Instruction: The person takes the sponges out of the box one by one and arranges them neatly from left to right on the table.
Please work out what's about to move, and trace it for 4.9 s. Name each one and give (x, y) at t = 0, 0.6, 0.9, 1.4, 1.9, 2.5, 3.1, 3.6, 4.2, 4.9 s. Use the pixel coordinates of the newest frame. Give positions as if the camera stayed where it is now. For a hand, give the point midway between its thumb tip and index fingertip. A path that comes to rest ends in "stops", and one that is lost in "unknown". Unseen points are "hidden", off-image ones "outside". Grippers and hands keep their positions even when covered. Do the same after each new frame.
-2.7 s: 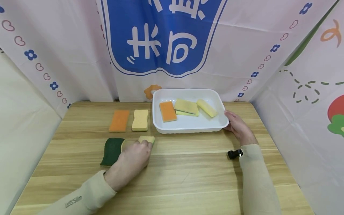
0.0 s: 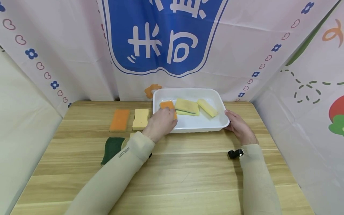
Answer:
orange sponge: (168, 107) (168, 109) (168, 108) (168, 108) (169, 109) (168, 109) (167, 108) (166, 106) (165, 104) (164, 124)

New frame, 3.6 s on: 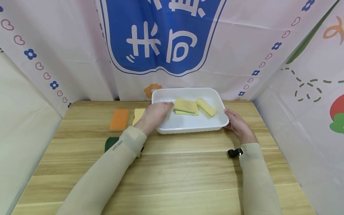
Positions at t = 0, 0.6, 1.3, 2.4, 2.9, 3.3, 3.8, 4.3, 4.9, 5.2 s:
orange sponge: (166, 106) (164, 104) (163, 123) (162, 143) (161, 144) (160, 144) (160, 148) stops

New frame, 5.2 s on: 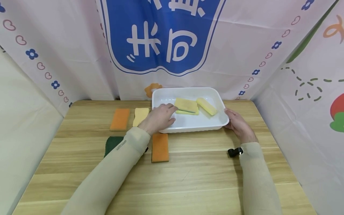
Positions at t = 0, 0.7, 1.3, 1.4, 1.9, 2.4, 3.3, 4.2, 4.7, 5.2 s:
pale yellow sponge with dark backing: (207, 106) (207, 106) (207, 106) (207, 106) (207, 106) (204, 105) (204, 105) (209, 102) (194, 119) (183, 136)
left hand: (172, 114) (157, 104) unknown
right hand: (220, 108) (219, 108) (220, 108) (219, 107) (218, 101) (202, 103) (202, 106) (207, 103) (195, 118) (185, 136)

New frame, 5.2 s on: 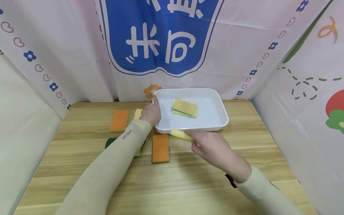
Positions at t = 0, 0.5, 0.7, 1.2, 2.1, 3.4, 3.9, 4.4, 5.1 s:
pale yellow sponge with dark backing: (183, 136) (179, 144) (178, 143) (181, 143) (180, 138) (178, 144) stops
left hand: (151, 102) (150, 102) (150, 102) (150, 102) (150, 102) (152, 110) stops
right hand: (185, 136) (181, 144) (182, 144) (178, 151) (172, 149) (169, 145) (173, 120) (178, 109) (179, 108)

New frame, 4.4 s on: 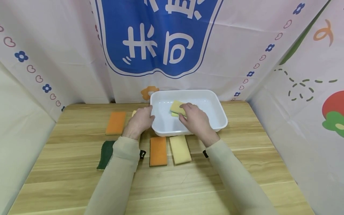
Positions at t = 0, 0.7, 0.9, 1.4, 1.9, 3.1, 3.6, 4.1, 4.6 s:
dull yellow sponge with dark backing: (180, 108) (179, 108) (179, 108) (179, 108) (178, 108) (185, 116) (189, 131) (191, 142) (197, 146)
right hand: (176, 111) (177, 110) (177, 111) (177, 112) (176, 111) (183, 120) (186, 134) (188, 146) (193, 150)

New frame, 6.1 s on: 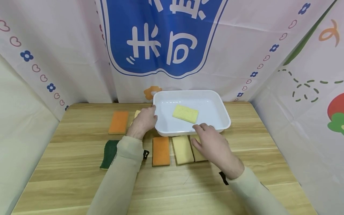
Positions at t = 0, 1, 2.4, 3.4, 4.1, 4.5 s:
lemon yellow sponge: (185, 113) (184, 113) (184, 113) (188, 112) (196, 115) (204, 120)
right hand: (188, 133) (185, 113) (182, 118) (186, 115) (195, 119) (203, 125)

